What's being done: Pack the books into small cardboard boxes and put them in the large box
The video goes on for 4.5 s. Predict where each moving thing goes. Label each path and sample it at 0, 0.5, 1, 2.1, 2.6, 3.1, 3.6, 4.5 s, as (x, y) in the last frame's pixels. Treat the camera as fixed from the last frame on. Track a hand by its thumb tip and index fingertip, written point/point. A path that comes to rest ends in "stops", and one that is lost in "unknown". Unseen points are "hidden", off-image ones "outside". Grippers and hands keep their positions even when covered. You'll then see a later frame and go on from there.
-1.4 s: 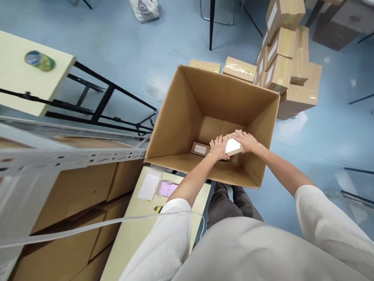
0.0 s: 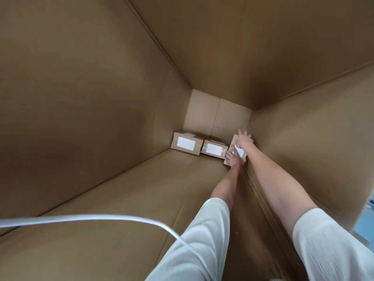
small cardboard box with white label: (237, 151) (238, 143) (240, 151) hidden hidden hidden hidden hidden
left hand: (243, 158)/(232, 147) (238, 159)/(234, 153) (237, 150)/(232, 137) outside outside outside outside unknown
right hand: (232, 144)/(237, 130) (230, 151)/(232, 145) (237, 148)/(239, 142) outside outside unknown

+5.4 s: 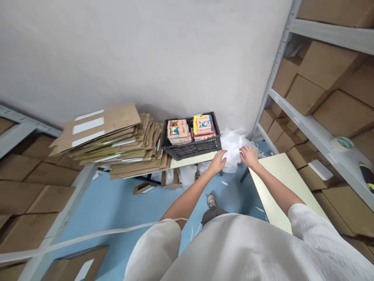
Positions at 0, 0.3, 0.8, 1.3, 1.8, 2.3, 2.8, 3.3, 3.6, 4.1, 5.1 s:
small peach picture book: (203, 125) (203, 125) (204, 126) (212, 122) (252, 142) (276, 174) (276, 177) (275, 177) (280, 179) (274, 173) (275, 174)
left hand: (225, 158)/(229, 151) (204, 148)/(208, 141) (198, 134)/(202, 129) (204, 131)/(208, 126) (243, 149)/(250, 143) (269, 174)/(276, 173) (270, 175)/(275, 176) (267, 175)/(273, 176) (274, 179)/(279, 180) (269, 169)/(273, 169) (274, 167)/(275, 170)
right hand: (241, 153)/(238, 151) (217, 139)/(216, 139) (208, 128)/(208, 127) (214, 126)/(218, 123) (253, 147)/(258, 146) (278, 181)/(280, 179) (274, 185)/(278, 184) (275, 182)/(277, 183) (280, 180)/(281, 182) (276, 179)/(276, 178) (280, 173)/(277, 174)

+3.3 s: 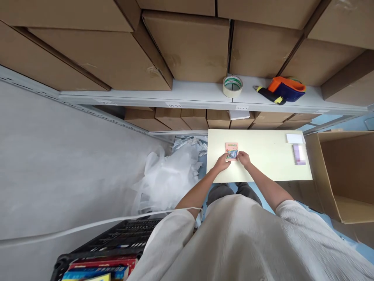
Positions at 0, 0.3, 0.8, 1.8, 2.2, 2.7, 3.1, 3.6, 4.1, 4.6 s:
small peach picture book: (231, 151) (236, 150) (227, 150) (229, 151) (225, 151) (220, 144) (216, 139) stops
left hand: (229, 162)/(231, 155) (235, 158)/(237, 152) (224, 156)/(223, 149) (223, 151)/(226, 150) (219, 156)/(220, 152) (221, 165)/(222, 154) (219, 158)/(219, 148) (226, 152)/(229, 145) (254, 152)/(256, 145) (256, 155)/(259, 149)
right hand: (237, 156)/(237, 153) (238, 152)/(239, 150) (235, 155)/(234, 153) (233, 150)/(232, 152) (230, 156)/(230, 156) (224, 157)/(224, 152) (231, 155)/(231, 151) (268, 127)/(265, 122) (277, 104)/(275, 100) (274, 104)/(274, 100)

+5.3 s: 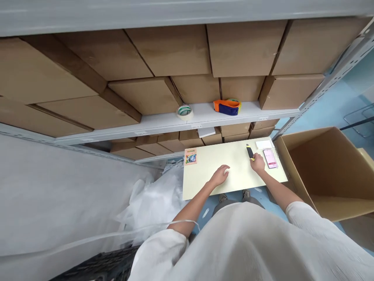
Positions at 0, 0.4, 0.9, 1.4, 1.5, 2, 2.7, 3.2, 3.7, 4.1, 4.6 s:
black and yellow utility knife: (250, 153) (256, 160) (257, 157) (257, 160) stops
orange and blue tape dispenser: (227, 107) (227, 107) (227, 107) (227, 106) (228, 106) (233, 129) (247, 161) stops
left hand: (227, 172)/(231, 168) (230, 174)/(233, 170) (230, 173)/(233, 169) (226, 169)/(230, 165) (224, 169)/(228, 165) (222, 172)/(226, 169) (221, 181)/(225, 177) (218, 185)/(220, 180) (188, 203)/(188, 197) (166, 213)/(165, 204) (161, 206)/(159, 200)
right hand: (252, 159)/(253, 158) (258, 165)/(258, 163) (256, 154)/(256, 153) (232, 109)/(232, 105) (231, 109)/(231, 105) (235, 139)/(235, 134) (246, 167)/(246, 164) (240, 163)/(242, 161) (201, 177)/(200, 176) (173, 193)/(172, 192) (163, 188)/(162, 188)

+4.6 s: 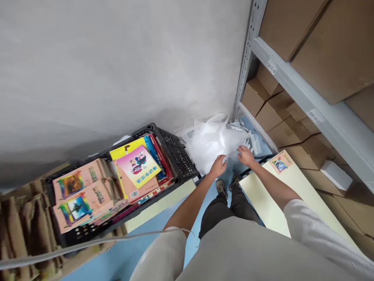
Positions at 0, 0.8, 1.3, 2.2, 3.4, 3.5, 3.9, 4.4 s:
white foam wrap sheet: hidden (226, 139) (224, 135) (260, 150) (274, 188) (274, 187) (274, 189) (284, 189)
left hand: (225, 162)/(227, 156) (227, 153)/(227, 148) (230, 148)/(231, 143) (262, 152)/(259, 151) (271, 203)/(274, 199) (271, 202)/(274, 198) (271, 196)/(276, 196) (277, 194)/(279, 194)
right hand: (239, 154)/(236, 150) (233, 143)/(228, 138) (232, 137)/(226, 135) (267, 161)/(268, 151) (291, 212)/(292, 204) (291, 211)/(293, 203) (299, 209)/(296, 205) (310, 208)/(308, 204)

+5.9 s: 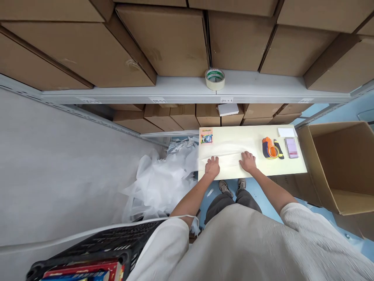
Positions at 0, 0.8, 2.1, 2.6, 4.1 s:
small peach picture book: (206, 136) (206, 136) (204, 135) (228, 144) (238, 152)
left hand: (216, 166)/(218, 158) (215, 168)/(210, 157) (213, 166)/(210, 155) (214, 166)/(209, 154) (232, 172)/(237, 160)
right hand: (241, 160)/(241, 154) (240, 159)/(241, 154) (209, 141)/(211, 140) (232, 147)/(236, 149) (251, 157)/(252, 155)

